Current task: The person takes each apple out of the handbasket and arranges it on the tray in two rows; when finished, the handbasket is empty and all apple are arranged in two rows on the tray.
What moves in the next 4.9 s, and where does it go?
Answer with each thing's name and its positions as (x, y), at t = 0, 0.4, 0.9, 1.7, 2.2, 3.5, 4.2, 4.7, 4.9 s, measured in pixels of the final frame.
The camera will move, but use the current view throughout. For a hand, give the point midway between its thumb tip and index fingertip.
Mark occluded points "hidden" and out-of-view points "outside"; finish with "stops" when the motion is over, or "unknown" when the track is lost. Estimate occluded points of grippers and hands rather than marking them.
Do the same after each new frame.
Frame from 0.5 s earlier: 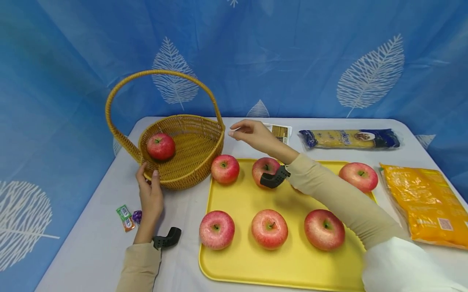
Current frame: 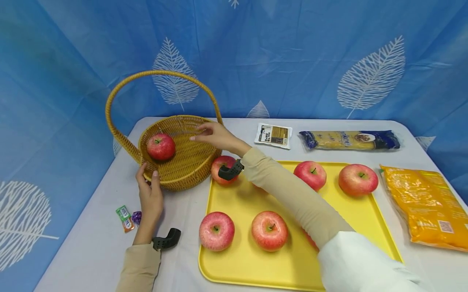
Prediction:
right hand: (193, 134) (175, 131) (171, 129) (170, 126) (159, 132) (161, 150) stops

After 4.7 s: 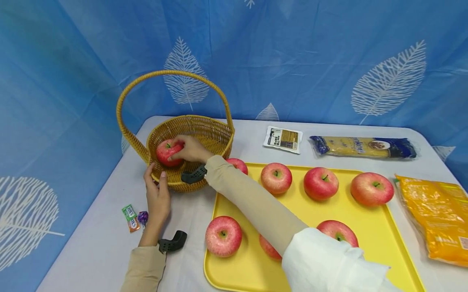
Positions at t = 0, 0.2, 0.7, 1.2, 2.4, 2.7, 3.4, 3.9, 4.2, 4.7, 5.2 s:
red apple: (170, 153) (168, 153) (166, 152) (174, 154) (245, 163) (291, 175) (372, 216) (399, 243) (397, 247) (392, 244) (392, 246)
right hand: (171, 153) (169, 151) (170, 150) (180, 152) (255, 162) (302, 175) (391, 221) (417, 250) (413, 254) (409, 255) (408, 257)

